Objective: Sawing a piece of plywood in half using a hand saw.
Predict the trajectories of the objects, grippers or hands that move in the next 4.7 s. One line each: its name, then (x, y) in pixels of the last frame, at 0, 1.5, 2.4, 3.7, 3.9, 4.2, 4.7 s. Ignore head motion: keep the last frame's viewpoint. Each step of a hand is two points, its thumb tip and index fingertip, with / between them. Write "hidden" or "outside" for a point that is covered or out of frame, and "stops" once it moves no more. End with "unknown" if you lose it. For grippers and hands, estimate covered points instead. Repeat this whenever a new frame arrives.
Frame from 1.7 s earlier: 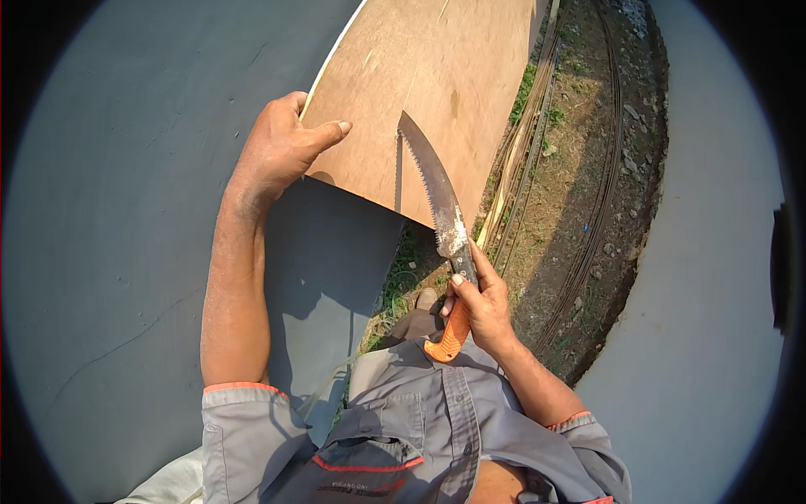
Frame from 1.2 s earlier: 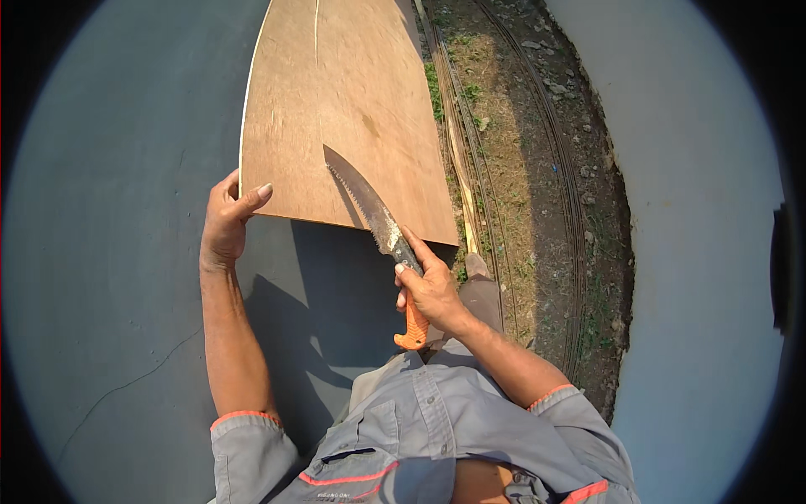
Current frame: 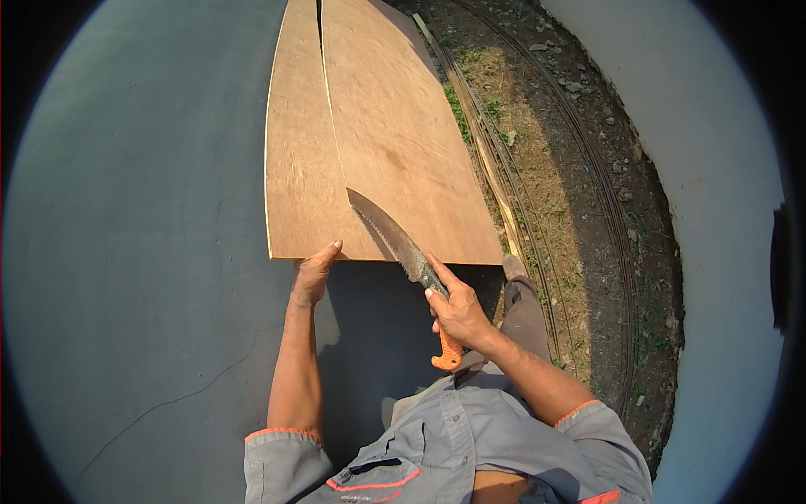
curved hand saw with orange handle: (417, 267) (407, 278) (435, 300) (440, 308) (397, 264) (417, 280) (403, 266)
large plywood sheet: (368, 132) (359, 147) (365, 142) (371, 146) (381, 147) (377, 148) (384, 145)
right hand: (430, 295)/(428, 257) (419, 311)/(422, 266) (445, 332)/(445, 286) (459, 344)/(458, 296) (402, 283)/(405, 248) (427, 306)/(424, 268) (412, 289)/(413, 251)

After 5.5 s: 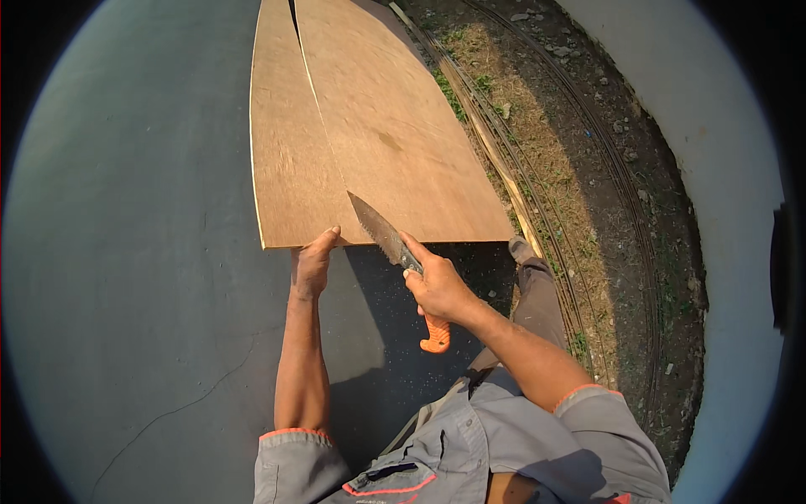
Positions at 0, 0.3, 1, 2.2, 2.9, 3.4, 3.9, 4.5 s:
curved hand saw with orange handle: (402, 255) (439, 299) (412, 283) (396, 261) (445, 319) (445, 310) (425, 324) (535, 310)
large plywood sheet: (361, 123) (351, 129) (347, 129) (363, 121) (352, 122) (356, 124) (378, 115) (378, 115)
narrow plywood strip: hidden hidden hidden hidden hidden hidden (273, 133) (265, 166)
left hand: (336, 229)/(334, 220) (325, 231)/(324, 222) (323, 233)/(320, 223) (337, 225)/(337, 218) (321, 230)/(325, 226) (329, 227)/(332, 219) (313, 218)/(315, 216) (287, 221)/(288, 228)
right hand: (409, 276)/(405, 235) (465, 333)/(455, 281) (431, 319)/(424, 272) (407, 285)/(406, 244) (470, 355)/(464, 303) (460, 344)/(455, 296) (449, 357)/(440, 309) (560, 359)/(555, 312)

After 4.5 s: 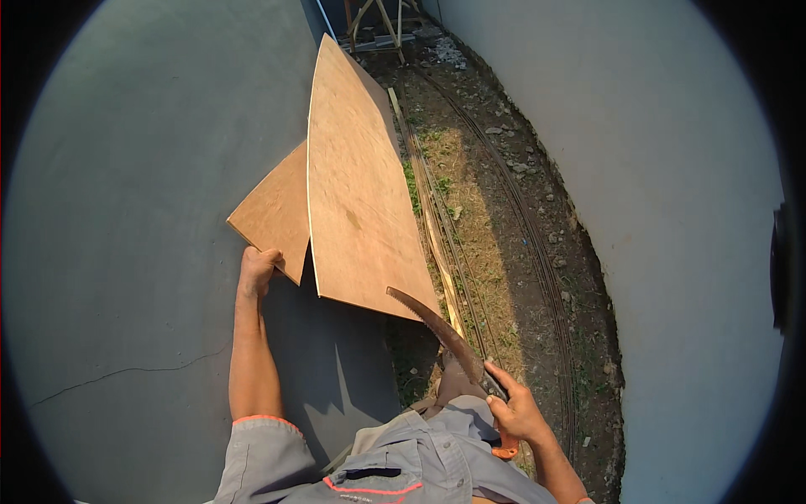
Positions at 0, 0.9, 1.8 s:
curved hand saw with orange handle: (470, 363) (530, 277) (520, 195)
narrow plywood strip: (277, 202) (283, 210) (277, 218)
left hand: (279, 254)/(277, 260) (281, 240)/(286, 255) (254, 256)/(276, 277)
right hand: (489, 402)/(486, 367) (542, 314)/(545, 280) (547, 217)/(535, 191)

